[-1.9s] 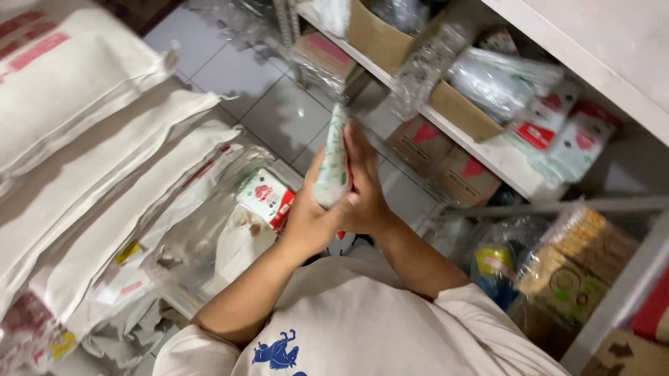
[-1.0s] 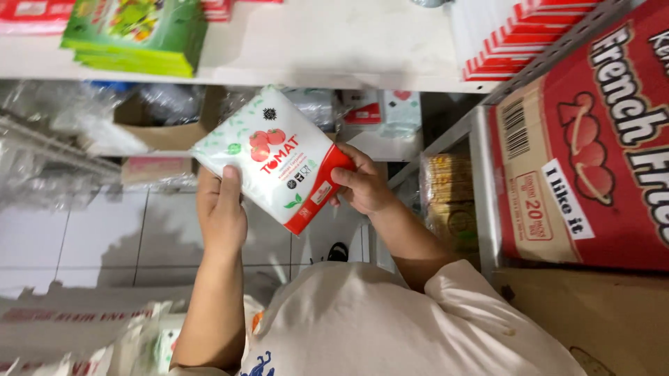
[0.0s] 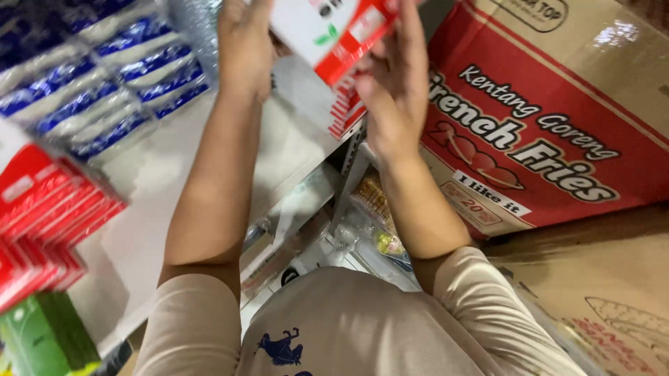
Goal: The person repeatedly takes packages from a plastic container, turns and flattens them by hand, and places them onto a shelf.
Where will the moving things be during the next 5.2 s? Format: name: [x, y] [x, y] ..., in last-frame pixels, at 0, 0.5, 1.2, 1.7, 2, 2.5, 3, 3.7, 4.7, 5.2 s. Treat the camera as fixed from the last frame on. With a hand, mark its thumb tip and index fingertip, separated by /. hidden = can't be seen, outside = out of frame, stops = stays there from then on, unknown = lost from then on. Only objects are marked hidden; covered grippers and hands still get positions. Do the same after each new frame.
white and red Tomat package: [329, 21] outside [319, 17] stops
left hand: outside outside [292, 111]/[281, 121] outside outside outside outside outside outside outside
right hand: [364, 83]/[409, 9] [371, 33]/outside [341, 130]/[347, 104] [271, 315]/[255, 300] outside outside outside outside outside outside

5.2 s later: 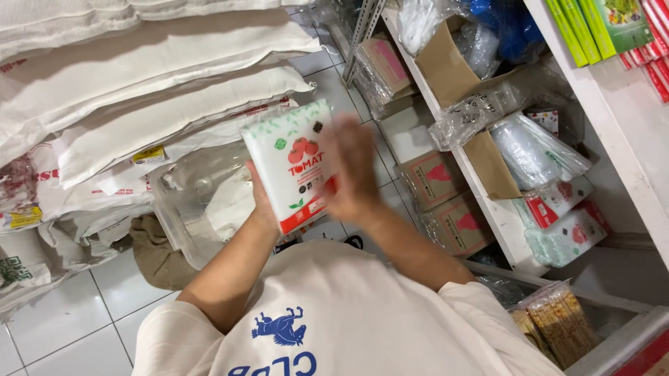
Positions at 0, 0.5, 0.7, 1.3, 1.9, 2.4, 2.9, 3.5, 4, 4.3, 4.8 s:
white and red Tomat package: [297, 166] [322, 159] [359, 136] [400, 165] [465, 166] [613, 152] outside outside outside outside hidden
left hand: [242, 163]/[302, 135] [307, 151]/[320, 125] [398, 215]/[383, 151] [380, 172]/[353, 106] [477, 178]/[471, 142] [619, 120]/[620, 102] outside outside outside outside [662, 169]/[630, 178]
right hand: [313, 186]/[330, 132] [321, 187]/[333, 126] [371, 156]/[349, 132] [446, 179]/[410, 127] [464, 187]/[488, 151] [601, 209]/[586, 191] outside outside outside outside outside

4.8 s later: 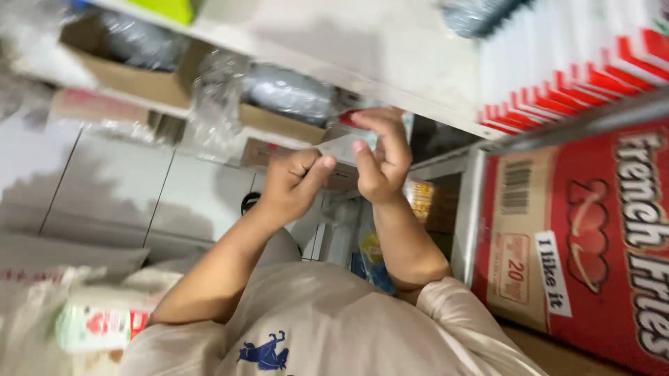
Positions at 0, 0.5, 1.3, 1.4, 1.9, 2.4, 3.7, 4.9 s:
white and red Tomat package: [102, 326] [102, 326] [114, 304] [126, 304] [77, 348] outside [59, 369] [343, 156]
left hand: [331, 159]/[322, 179] [200, 277]/[209, 284] [138, 324]/[138, 318] [141, 325]/[143, 322] [91, 375]/[92, 357] outside outside/[56, 333] [334, 204]/[301, 140]
right hand: [357, 140]/[359, 119] [192, 265]/[179, 262] [145, 311]/[140, 279] [150, 310]/[157, 285] [104, 329]/[99, 318] outside/[35, 375] [72, 374]/[57, 310] [364, 163]/[357, 138]

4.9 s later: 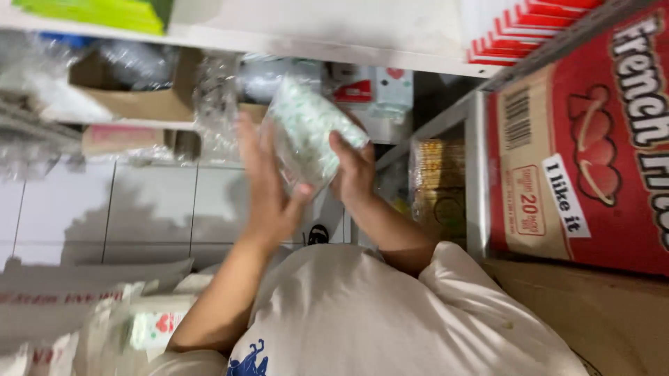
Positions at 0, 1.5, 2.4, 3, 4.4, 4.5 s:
white and red Tomat package: [311, 136] hidden outside outside hidden hidden
white and red Tomat package: [159, 327] [159, 327] [159, 327] [159, 327] [159, 327] [153, 312]
left hand: [316, 186]/[268, 129] outside outside outside [178, 332]/[185, 328] [180, 335]/[187, 331]
right hand: [338, 138]/[328, 115] outside outside outside [182, 313]/[176, 310] [177, 313]/[172, 307]

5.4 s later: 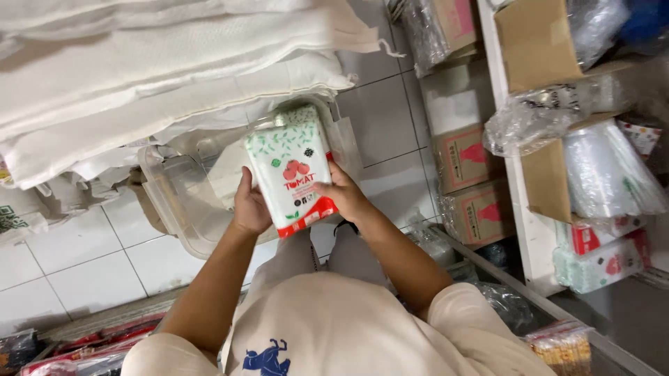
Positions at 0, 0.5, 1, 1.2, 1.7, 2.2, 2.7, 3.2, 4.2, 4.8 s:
white and red Tomat package: [295, 175] [344, 231] [374, 230] [366, 236] [481, 254] [533, 278] [502, 217] [566, 270] outside outside
left hand: [248, 169]/[279, 162] [289, 233]/[373, 215] [380, 230]/[422, 205] [354, 228]/[408, 196] outside/[634, 311] [560, 342]/[622, 294] [489, 207]/[517, 206] [600, 242]/[629, 256] outside outside
right hand: [315, 186]/[310, 163] [295, 294]/[278, 253] [314, 313]/[308, 272] [375, 263]/[435, 192] [594, 309]/[515, 194] [621, 365]/[599, 251] [526, 263]/[583, 231] [648, 287]/outside outside outside

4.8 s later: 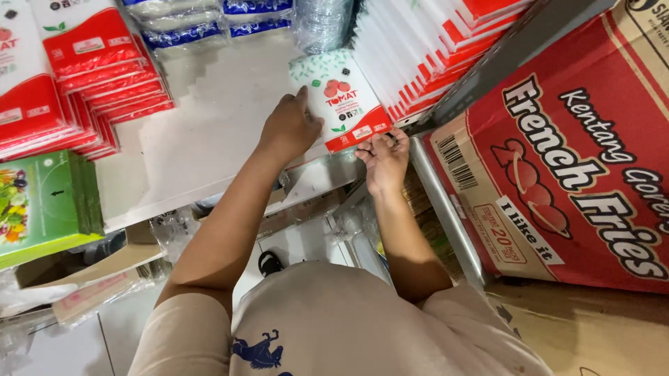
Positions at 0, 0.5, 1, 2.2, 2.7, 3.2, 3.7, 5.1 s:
white and red Tomat package: [340, 100] [353, 124] stops
left hand: [319, 122]/[303, 88] [265, 252]/[263, 256] outside outside outside outside outside outside
right hand: [378, 135]/[389, 128] [313, 211]/[308, 203] [216, 329]/[209, 326] outside outside outside outside [141, 372]/[100, 358]

